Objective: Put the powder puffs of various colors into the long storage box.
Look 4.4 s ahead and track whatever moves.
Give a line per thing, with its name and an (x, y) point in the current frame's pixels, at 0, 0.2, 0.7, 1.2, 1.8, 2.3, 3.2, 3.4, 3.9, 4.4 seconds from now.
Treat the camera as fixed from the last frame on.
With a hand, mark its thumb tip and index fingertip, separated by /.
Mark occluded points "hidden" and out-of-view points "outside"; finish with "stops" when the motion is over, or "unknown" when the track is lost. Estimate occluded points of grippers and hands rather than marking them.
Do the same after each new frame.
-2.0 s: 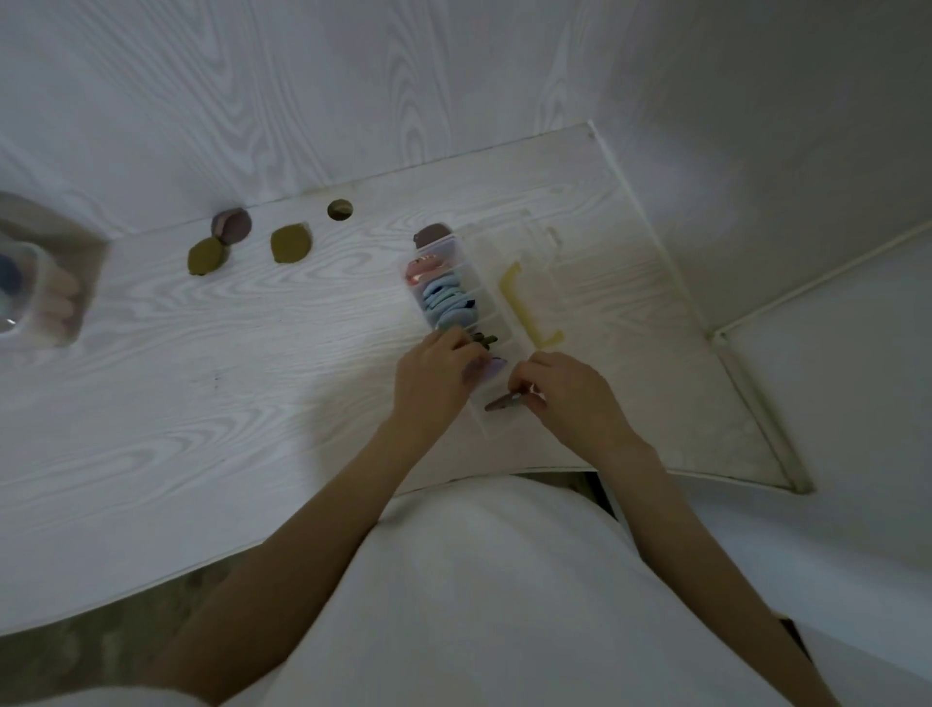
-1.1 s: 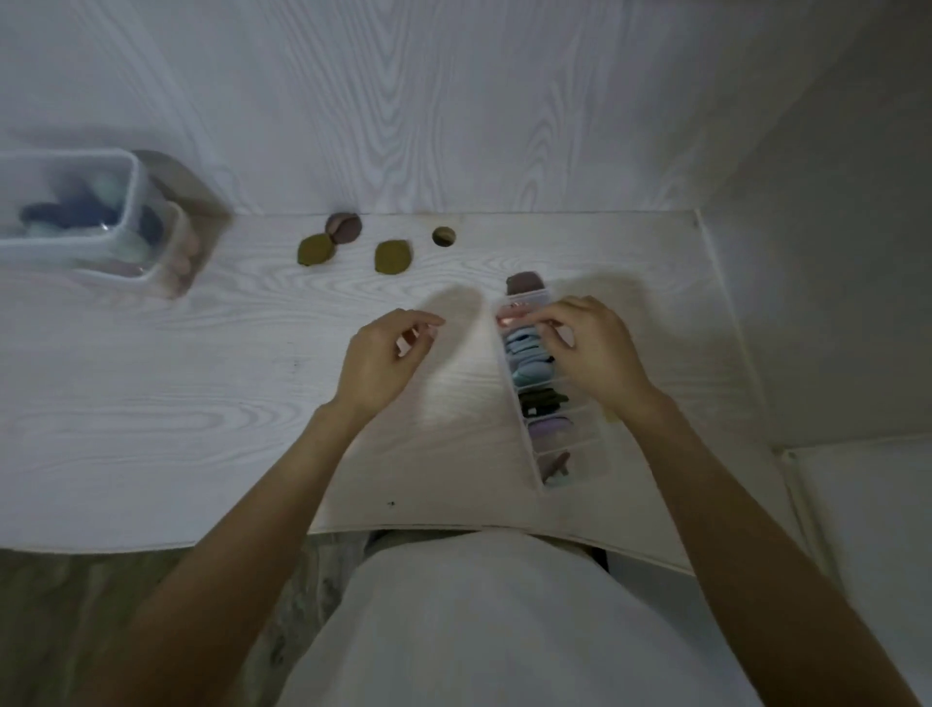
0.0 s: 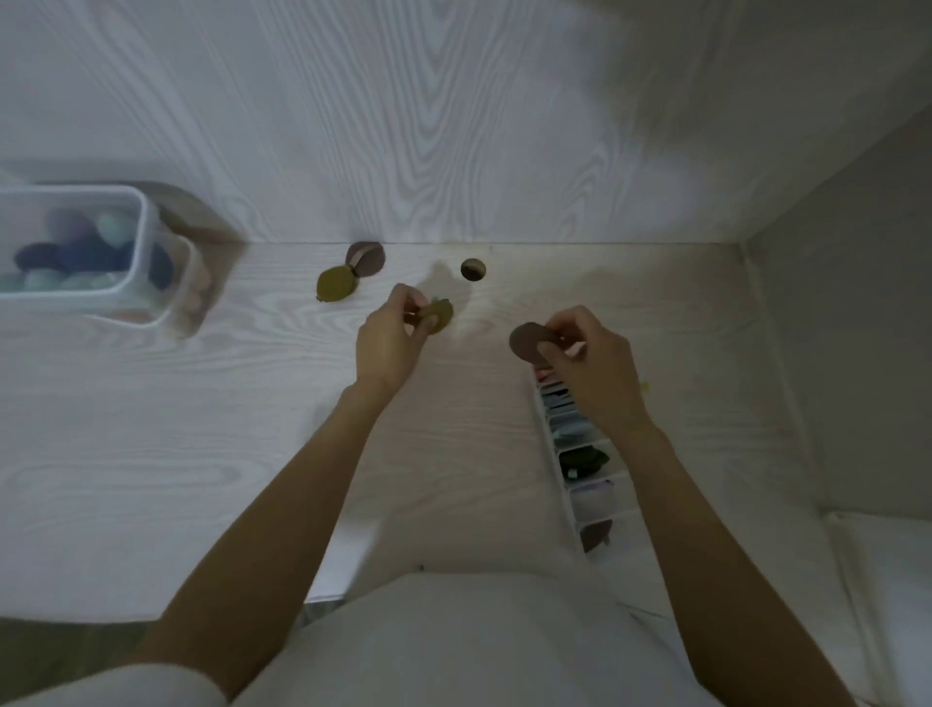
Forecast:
olive powder puff: (437, 315) (520, 405) (613, 502) (614, 519) (602, 511) stops
brown powder puff: (532, 343) (615, 418) (680, 532) (675, 532) (607, 542) stops
olive powder puff: (336, 284) (336, 284) (336, 284) (336, 284) (336, 284) (336, 284) (336, 284) (336, 284) (340, 281) (459, 351)
left hand: (434, 319)/(422, 310) (517, 407)/(506, 393) (616, 507)/(608, 488) (625, 523)/(607, 512) (614, 576)/(598, 546) (598, 533)/(582, 515) (570, 488)/(569, 473) (489, 412)/(496, 400) (336, 289)/(314, 270) (456, 372)/(450, 362)
right hand: (545, 344)/(547, 333) (626, 426)/(637, 412) (697, 541)/(705, 533) (694, 541)/(695, 532) (626, 530)/(618, 519) (633, 516)/(629, 510) (616, 483)/(620, 477) (594, 431)/(590, 405) (519, 364)/(518, 347) (603, 424)/(589, 389)

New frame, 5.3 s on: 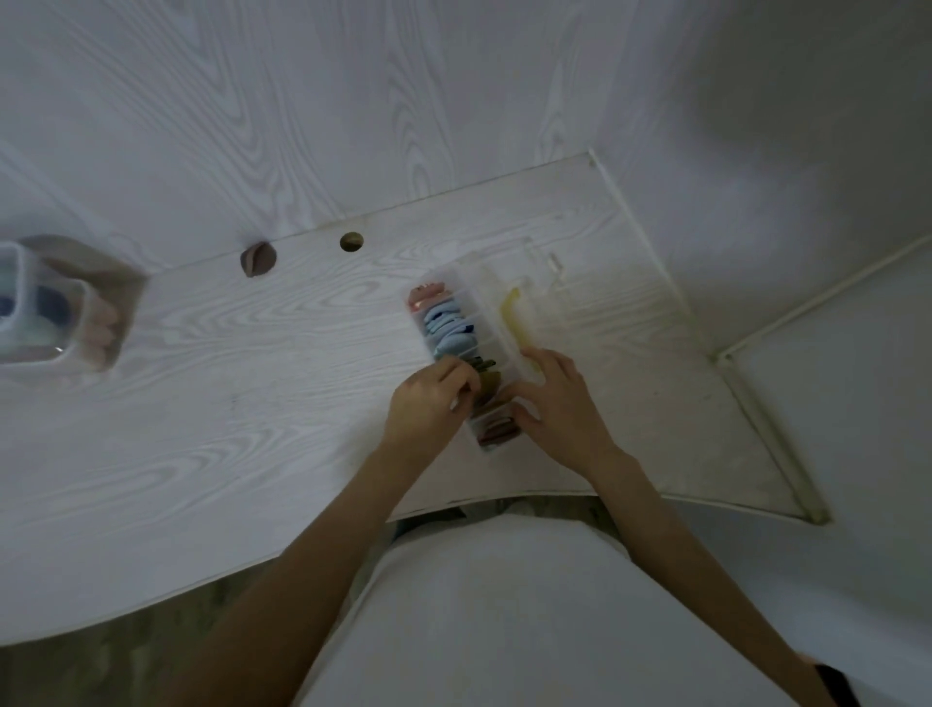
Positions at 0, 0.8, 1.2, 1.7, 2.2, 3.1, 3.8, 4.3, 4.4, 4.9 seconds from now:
long clear storage box with yellow handle: (467, 350) (467, 350) (467, 350) (467, 350) (467, 350) (467, 350) (467, 350) (467, 350) (467, 350) (423, 338)
olive powder puff: (486, 382) (493, 395) (490, 394) (402, 368) stops
brown powder puff: (258, 259) (258, 259) (258, 259) (258, 259) (256, 256) (382, 376) (412, 394) (403, 395) stops
left hand: (467, 392)/(468, 388) (483, 394)/(487, 382) (472, 400)/(466, 392) (284, 313)/(277, 290) (275, 285)/(255, 255) (370, 380)/(374, 362) (395, 401)/(396, 390) (380, 379)/(361, 355) (371, 369)/(350, 340) (412, 380)/(399, 359)
right hand: (515, 403)/(502, 393) (515, 390)/(504, 380) (517, 391)/(507, 377) (403, 336)/(400, 282) (347, 281)/(362, 239) (428, 385)/(421, 380) (429, 391)/(424, 384) (425, 389)/(430, 387) (442, 364)/(450, 362) (561, 314)/(542, 306)

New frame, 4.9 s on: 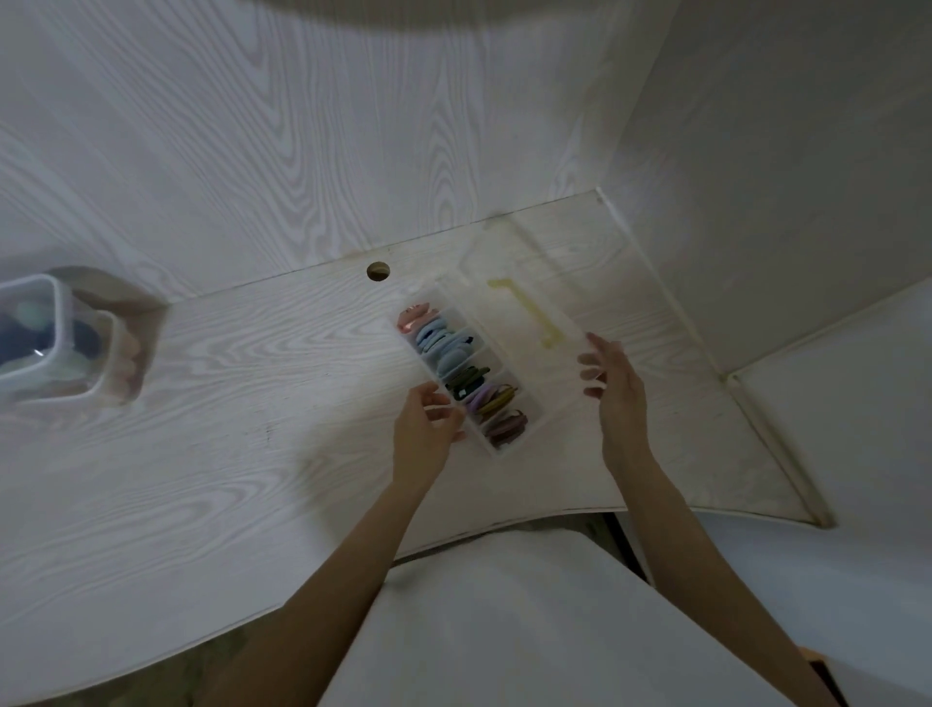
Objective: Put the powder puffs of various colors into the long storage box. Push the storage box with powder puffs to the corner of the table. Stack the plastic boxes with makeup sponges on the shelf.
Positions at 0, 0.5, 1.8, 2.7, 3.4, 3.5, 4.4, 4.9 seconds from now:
long clear storage box with yellow handle: (466, 366) (483, 351) (556, 211) stops
stacked plastic boxes of makeup sponges: (47, 344) (47, 344) (47, 344) (47, 344) (40, 341) (48, 341) (268, 385) (494, 320)
left hand: (458, 407)/(441, 387) (449, 366)/(444, 323) (528, 257)/(523, 216) (397, 317)/(404, 309) outside outside (141, 402)/(151, 378) (417, 319)/(410, 298)
right hand: (609, 344)/(585, 336) (521, 433)/(526, 393) (628, 258)/(623, 206) (499, 315)/(495, 306) (39, 326)/(80, 330) (36, 340)/(82, 340) (265, 415)/(290, 399) (548, 343)/(554, 338)

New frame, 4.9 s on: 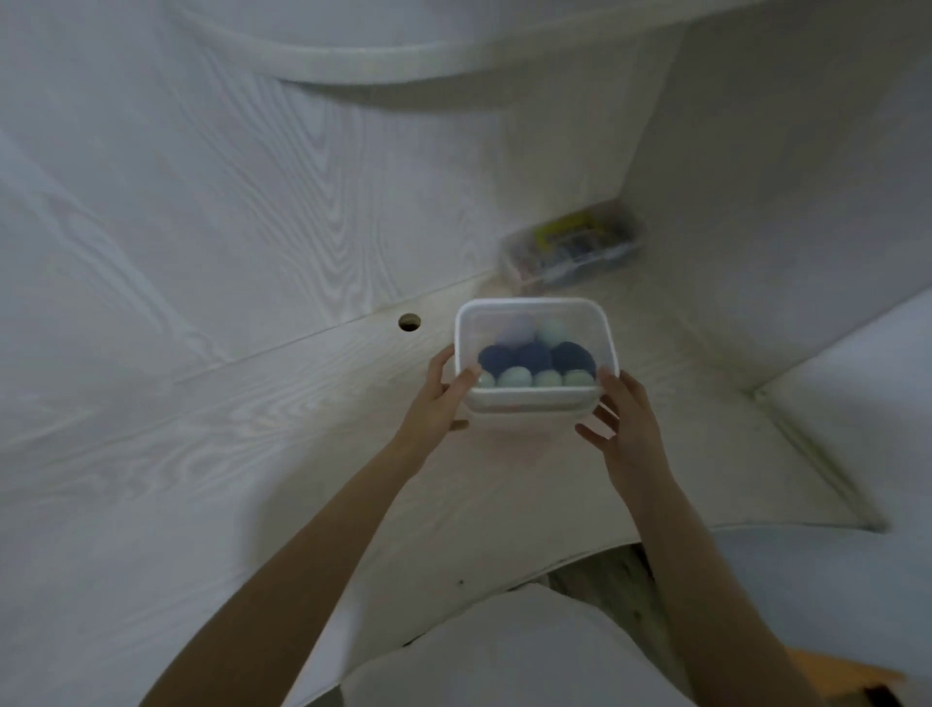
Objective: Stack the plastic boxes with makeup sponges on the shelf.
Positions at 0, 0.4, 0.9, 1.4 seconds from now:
stacked plastic boxes of makeup sponges: (534, 357) (628, 227) (651, 170) (642, 168)
left hand: (474, 361)/(460, 343) (577, 251)/(545, 240) (598, 194)/(565, 190) (589, 178)/(586, 197)
right hand: (600, 373)/(600, 368) (673, 236)/(660, 241) (698, 172)/(677, 176) (670, 185)/(649, 191)

